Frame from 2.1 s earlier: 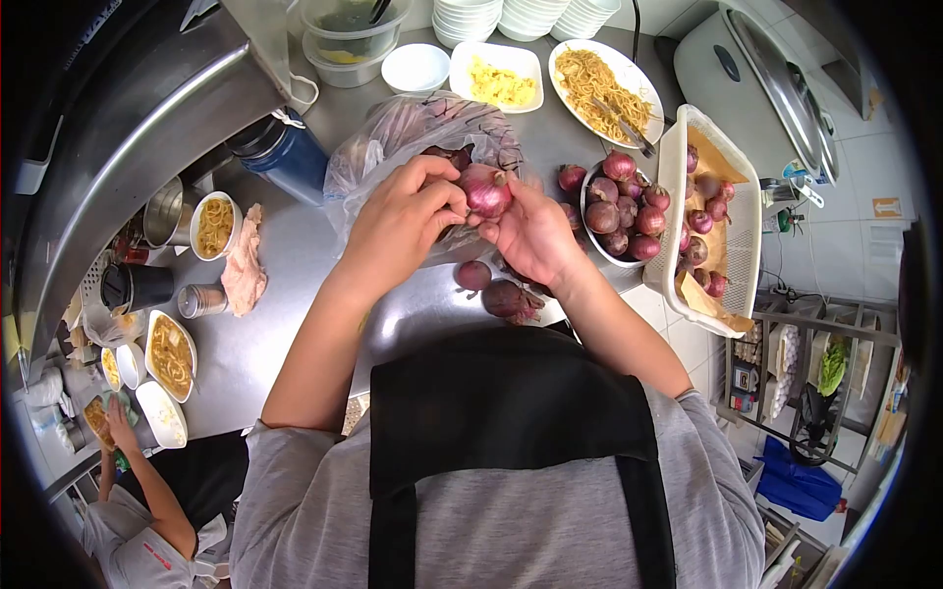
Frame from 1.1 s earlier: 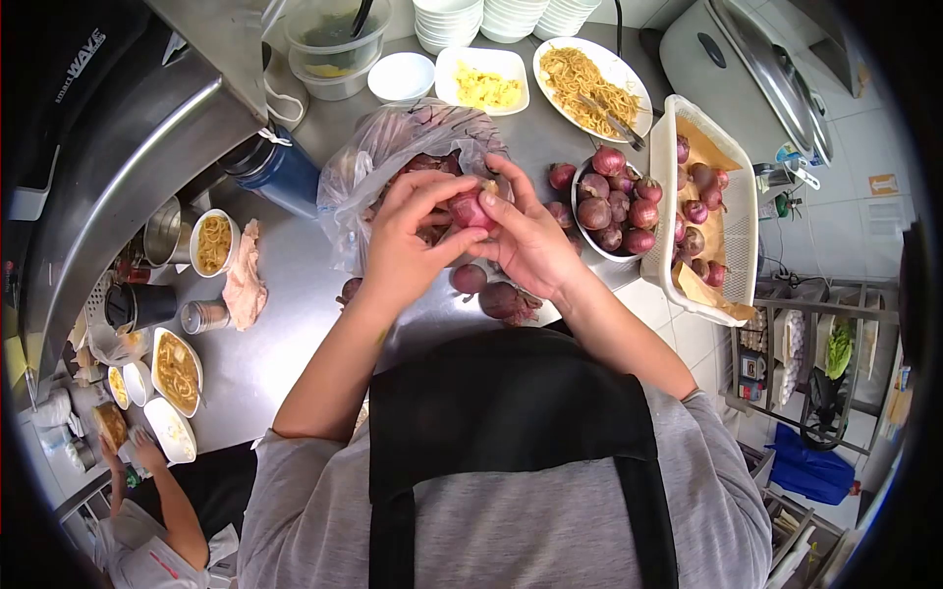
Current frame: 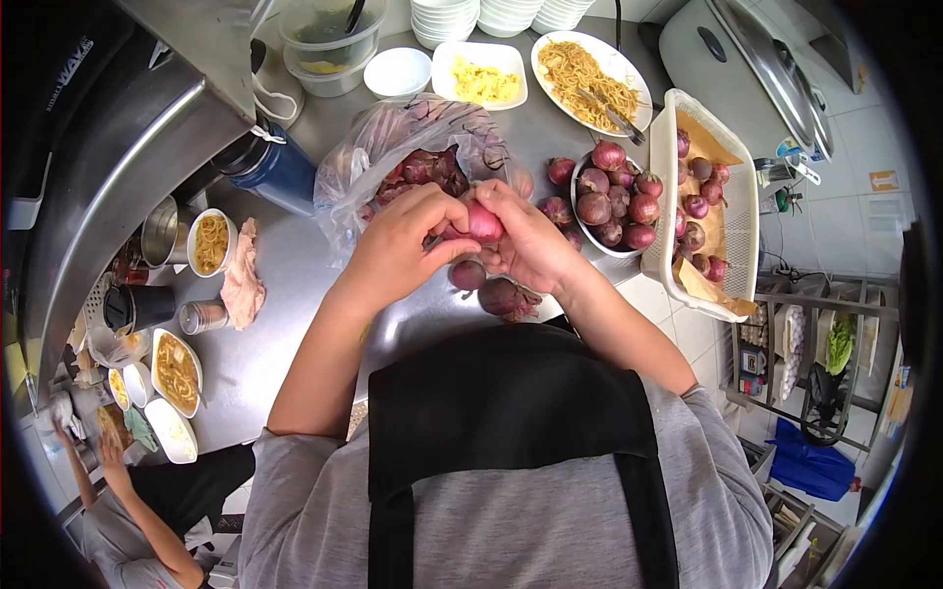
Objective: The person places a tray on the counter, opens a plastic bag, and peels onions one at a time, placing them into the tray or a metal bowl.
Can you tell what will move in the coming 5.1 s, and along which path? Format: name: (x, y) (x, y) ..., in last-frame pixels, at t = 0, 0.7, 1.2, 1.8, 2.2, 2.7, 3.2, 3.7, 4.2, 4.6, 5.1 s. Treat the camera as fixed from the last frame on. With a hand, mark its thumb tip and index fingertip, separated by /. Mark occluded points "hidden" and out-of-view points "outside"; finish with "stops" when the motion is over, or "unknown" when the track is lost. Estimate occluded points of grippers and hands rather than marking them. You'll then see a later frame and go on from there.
glossy red onion: (480, 219) (476, 208) (477, 211) (472, 205) (467, 196) (479, 190) (464, 204) (467, 202) (467, 199) (471, 198) (476, 198)
left hand: (472, 247)/(456, 221) (440, 237)/(423, 219) (473, 231)/(474, 189) (454, 217)/(449, 211) (406, 182)/(405, 164) (398, 175)/(402, 159) (468, 241)/(454, 208) (453, 219)/(451, 212) (450, 217)/(444, 206) (452, 218)/(452, 202) (443, 220)/(442, 210)
right hand: (483, 182)/(468, 199) (501, 180)/(468, 191) (499, 181)/(479, 182) (493, 186)/(479, 190) (498, 177)/(499, 189) (506, 177)/(512, 187) (489, 187)/(500, 194) (484, 189)/(500, 194) (486, 185)/(502, 190) (491, 185)/(505, 193) (509, 167)/(518, 181)

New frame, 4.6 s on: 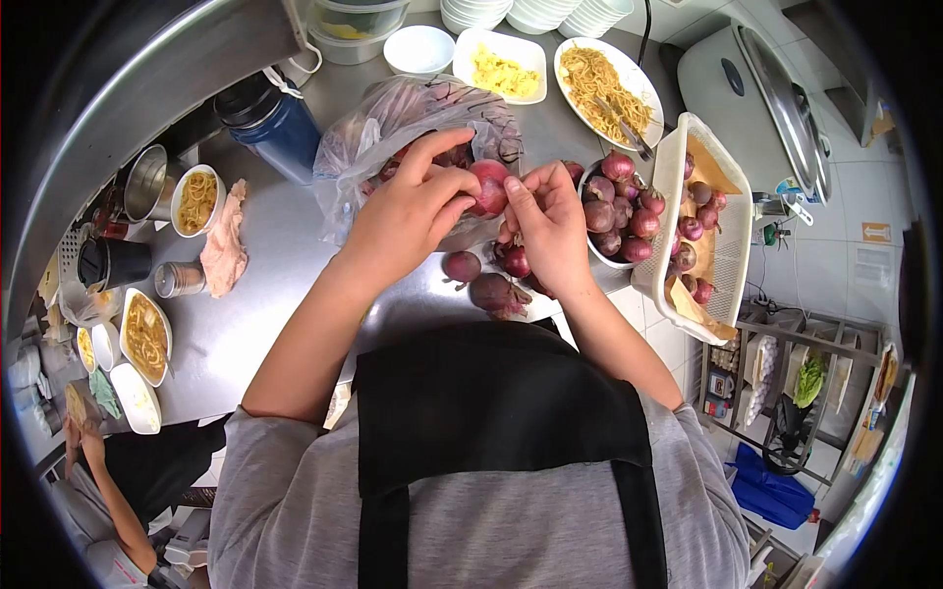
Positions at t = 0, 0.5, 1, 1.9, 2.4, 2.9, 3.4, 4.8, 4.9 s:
glossy red onion: (488, 187) (491, 188) (484, 183) (721, 226) hidden hidden hidden hidden hidden
clear plastic bag of onions: (414, 146) (414, 146) (414, 146) (436, 155) (434, 149) (435, 151) (440, 153) (449, 146) (449, 146)
left hand: (465, 204)/(469, 188) (455, 206)/(457, 194) (460, 183)/(448, 163) (455, 174)/(466, 140) (429, 170)/(450, 142) (503, 227)/(486, 188) (482, 194)/(486, 188) (479, 185)/(468, 142) (461, 170)/(465, 147)
right hand: (510, 177)/(522, 187) (529, 162)/(535, 178) (519, 167)/(529, 179) (737, 233)/(734, 225) (465, 234)/(451, 208) (516, 224)/(527, 211) (516, 189)/(525, 155) (549, 223)/(555, 178) (500, 219)/(505, 167)

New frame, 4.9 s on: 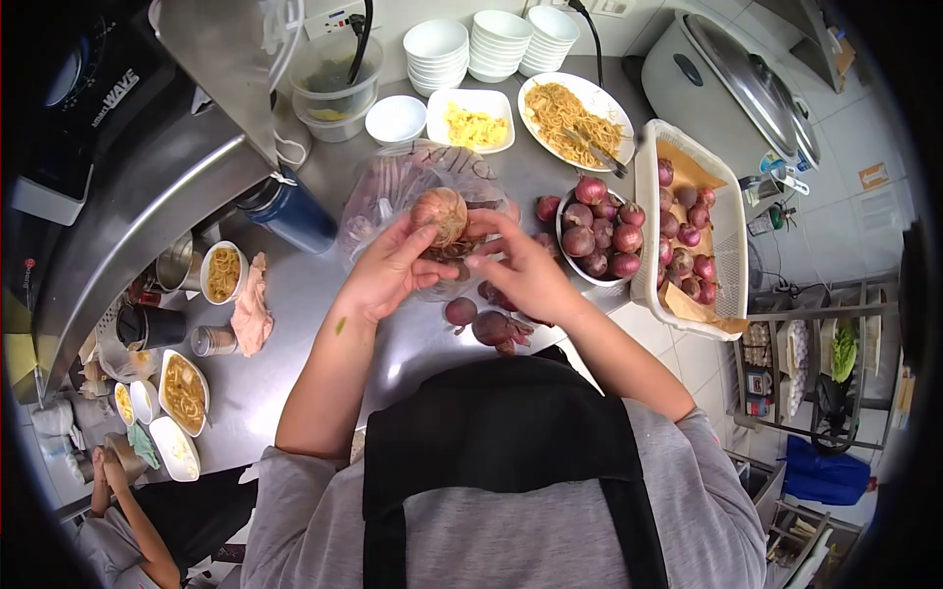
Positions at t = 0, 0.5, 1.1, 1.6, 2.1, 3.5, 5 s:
clear plastic bag of onions: (418, 203) (418, 203) (436, 211) stops
brown-skinned onion: (439, 215) (501, 228) (690, 244) hidden hidden hidden hidden
small brownish red onion: hidden hidden (461, 271) (452, 256) (475, 248) (711, 239) hidden
left hand: (433, 224)/(437, 203) (461, 224)/(474, 210) (457, 288)/(466, 253) (449, 277)/(444, 235) (450, 250)/(454, 229) (468, 199)/(470, 171) (464, 215)/(474, 203)
right hand: (474, 260)/(472, 214) (487, 255)/(505, 194) (673, 253)/(687, 222) (470, 272)/(465, 234) (474, 245)/(467, 228) (699, 240)/(714, 223) (679, 217)/(662, 215)

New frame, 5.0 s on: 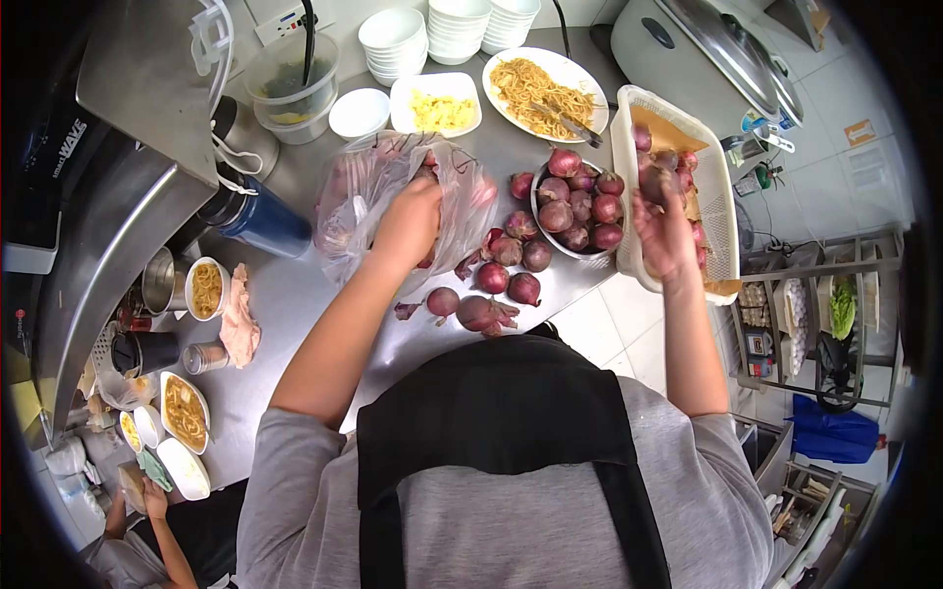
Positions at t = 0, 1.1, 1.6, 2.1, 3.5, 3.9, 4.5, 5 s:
red onion with papery skin: hidden (417, 223) (436, 225) (468, 222) (478, 226) (476, 230) stops
left hand: (434, 202)/(443, 188) (395, 208)/(423, 197) (397, 210)/(438, 186) (445, 233)/(443, 186) (456, 236)/(452, 225) (445, 223)/(436, 216) (453, 225)/(448, 217) (445, 216)/(442, 213)
right hand: (659, 182)/(642, 181) (445, 252)/(439, 183) (446, 254)/(455, 187) (471, 245)/(479, 189) (465, 249)/(485, 195) (464, 258)/(482, 201) stops

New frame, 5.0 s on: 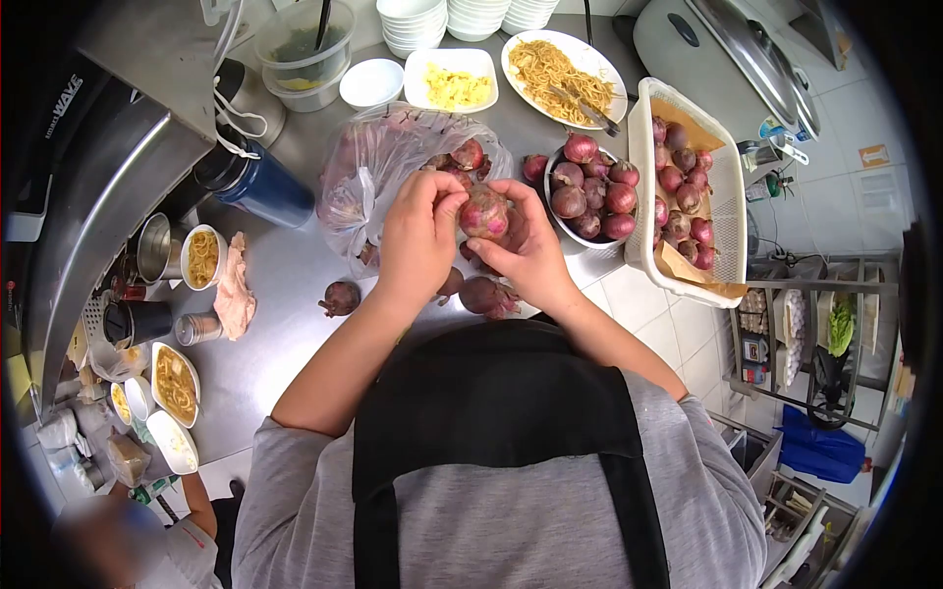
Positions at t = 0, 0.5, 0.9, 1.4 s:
red onion with papery skin: (483, 212) (487, 201) (479, 191) (480, 196)
left hand: (457, 191)/(455, 188) (471, 201)/(464, 187) (449, 185)/(450, 179) (465, 185)/(454, 156)
right hand: (474, 242)/(490, 181) (480, 228)/(498, 173) (471, 211)/(489, 166) (487, 214)/(489, 168)

